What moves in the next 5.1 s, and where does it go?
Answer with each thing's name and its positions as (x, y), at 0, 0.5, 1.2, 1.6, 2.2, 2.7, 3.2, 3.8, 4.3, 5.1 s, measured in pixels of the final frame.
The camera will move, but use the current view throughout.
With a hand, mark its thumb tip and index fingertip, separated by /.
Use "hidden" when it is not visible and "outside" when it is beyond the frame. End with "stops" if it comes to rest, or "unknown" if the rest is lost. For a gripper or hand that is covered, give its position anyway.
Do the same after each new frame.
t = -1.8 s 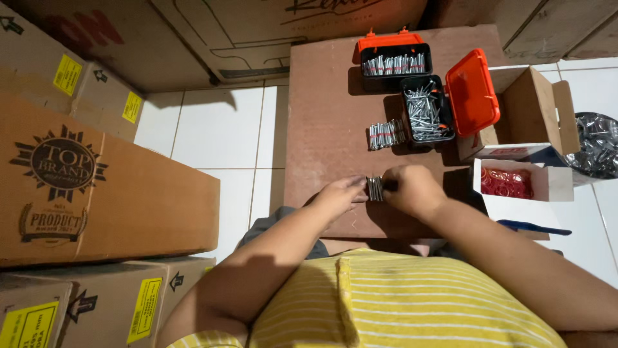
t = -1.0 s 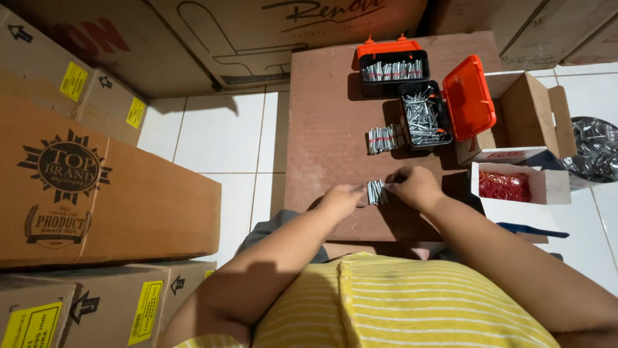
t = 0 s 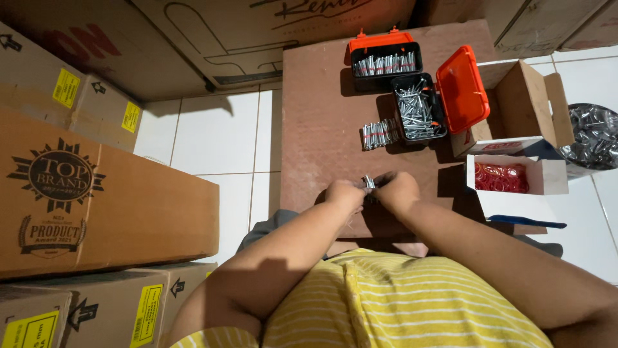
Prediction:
bundle of silver nails: (369, 184) (367, 185) (359, 173) (355, 182) (361, 199) (372, 212) (372, 210) (372, 189) (358, 182) (361, 185)
left hand: (367, 193)/(366, 185) (369, 188)/(363, 183) (370, 168)/(371, 163) (363, 175)/(368, 169) (371, 193)/(368, 195) (376, 218)/(370, 224) (378, 231)/(378, 210) (372, 203)/(367, 199) (363, 189)/(362, 193) (366, 193)/(364, 197)
right hand: (370, 188)/(375, 184) (366, 190)/(369, 183) (366, 182)/(368, 174) (362, 203)/(364, 184) (363, 217)/(356, 179) (374, 230)/(360, 207) (364, 215)/(364, 205) (367, 196)/(367, 184) (484, 178)/(506, 180) (503, 179)/(491, 165)

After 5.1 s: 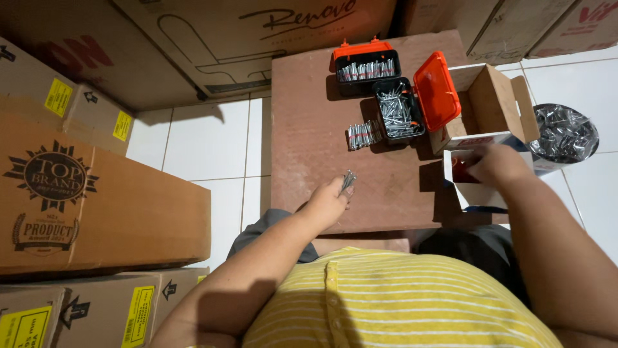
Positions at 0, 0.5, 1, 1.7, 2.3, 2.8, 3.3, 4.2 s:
bundle of silver nails: (347, 181) (347, 182) (350, 184) (351, 178) (350, 178) (361, 186) (342, 172) (362, 186)
red rubber band: hidden (479, 163) (458, 154) (364, 191) (361, 182) (358, 188) (356, 180) (360, 188)
right hand: (477, 170)/(466, 159) (481, 165)/(480, 163) (461, 153)/(460, 156) (378, 185)/(379, 185) (374, 186)/(361, 171) (356, 199)/(351, 184) (366, 185)/(369, 193) (357, 197)/(355, 177)

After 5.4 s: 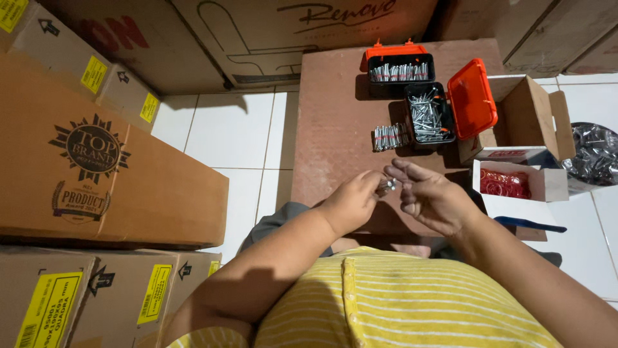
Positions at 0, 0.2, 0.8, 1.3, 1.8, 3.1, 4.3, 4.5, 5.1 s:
bundle of silver nails: (386, 186) (390, 188) (397, 182) (379, 172) (372, 167) (368, 168) (379, 187) (385, 191) (371, 197)
red rubber band: (384, 188) (386, 190) (385, 185) (384, 179) (378, 175) (369, 171) (379, 188) (381, 191) (371, 197)
left hand: (376, 192)/(385, 181) (374, 195)/(378, 188) (387, 200)/(388, 195) (382, 182)/(383, 192) (383, 173)/(381, 180) (374, 172)/(373, 179) (370, 194)/(372, 189) (366, 200)/(368, 196) (358, 199)/(360, 198)
right hand: (405, 188)/(396, 165) (387, 201)/(389, 179) (389, 194)/(398, 158) (390, 187)/(393, 183) (428, 171)/(426, 175) (393, 203)/(389, 210) (378, 189)/(382, 180) (383, 198)/(382, 186) (375, 201)/(373, 192)

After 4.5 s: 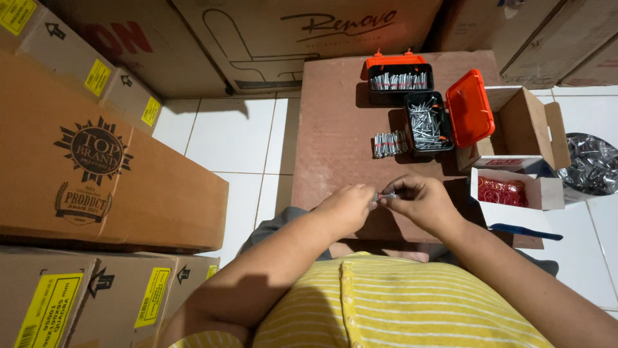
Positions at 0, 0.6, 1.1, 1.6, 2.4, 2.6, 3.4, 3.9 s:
bundle of silver nails: (384, 196) (371, 202) (389, 139) stops
red rubber band: (380, 196) (371, 202) hidden hidden (392, 139) stops
pair of silver nails: hidden hidden hidden hidden hidden hidden (399, 160) (379, 196)
left hand: (366, 205)/(368, 202) (357, 205)/(359, 203) (350, 197)/(353, 184) (354, 200)/(354, 188) (356, 204)/(350, 188) (357, 204)/(350, 189) (358, 200)/(356, 185) (371, 184)/(368, 187)
right hand: (383, 204)/(382, 191) (374, 207)/(372, 198) (391, 146)/(393, 143) (387, 152)/(390, 153) (421, 132)/(414, 132) (423, 129)/(418, 131) (402, 155)/(402, 141) (377, 194)/(376, 185)

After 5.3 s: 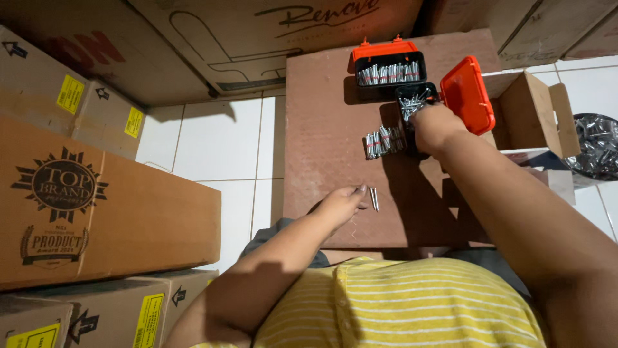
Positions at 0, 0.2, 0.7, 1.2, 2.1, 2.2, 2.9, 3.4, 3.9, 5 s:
right hand: (418, 140)/(424, 129) (417, 137)/(422, 128) (427, 125)/(420, 122) (421, 120)/(417, 118) (400, 183)/(393, 178) (398, 187)/(391, 179) (393, 187)/(381, 173) (406, 142)/(406, 131) (418, 129)/(418, 132) (429, 124)/(426, 116)

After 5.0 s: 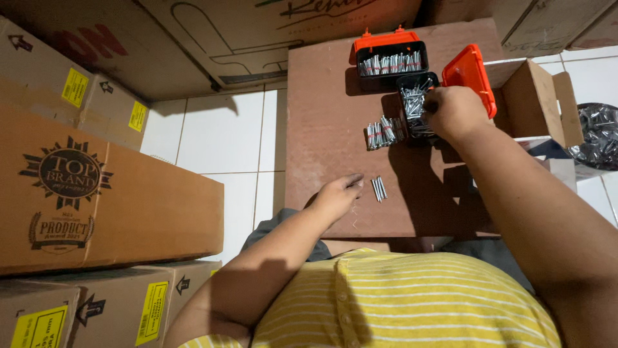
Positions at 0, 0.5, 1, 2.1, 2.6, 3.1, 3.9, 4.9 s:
few silver nails: (423, 114) (373, 177) (371, 186) (383, 187) stops
right hand: (427, 113)/(424, 105) (376, 182)/(374, 177) (371, 205)/(367, 200) (381, 177)/(379, 169) (427, 110)/(426, 114) (426, 109)/(431, 116) (431, 110)/(432, 119) (402, 139)/(402, 133)

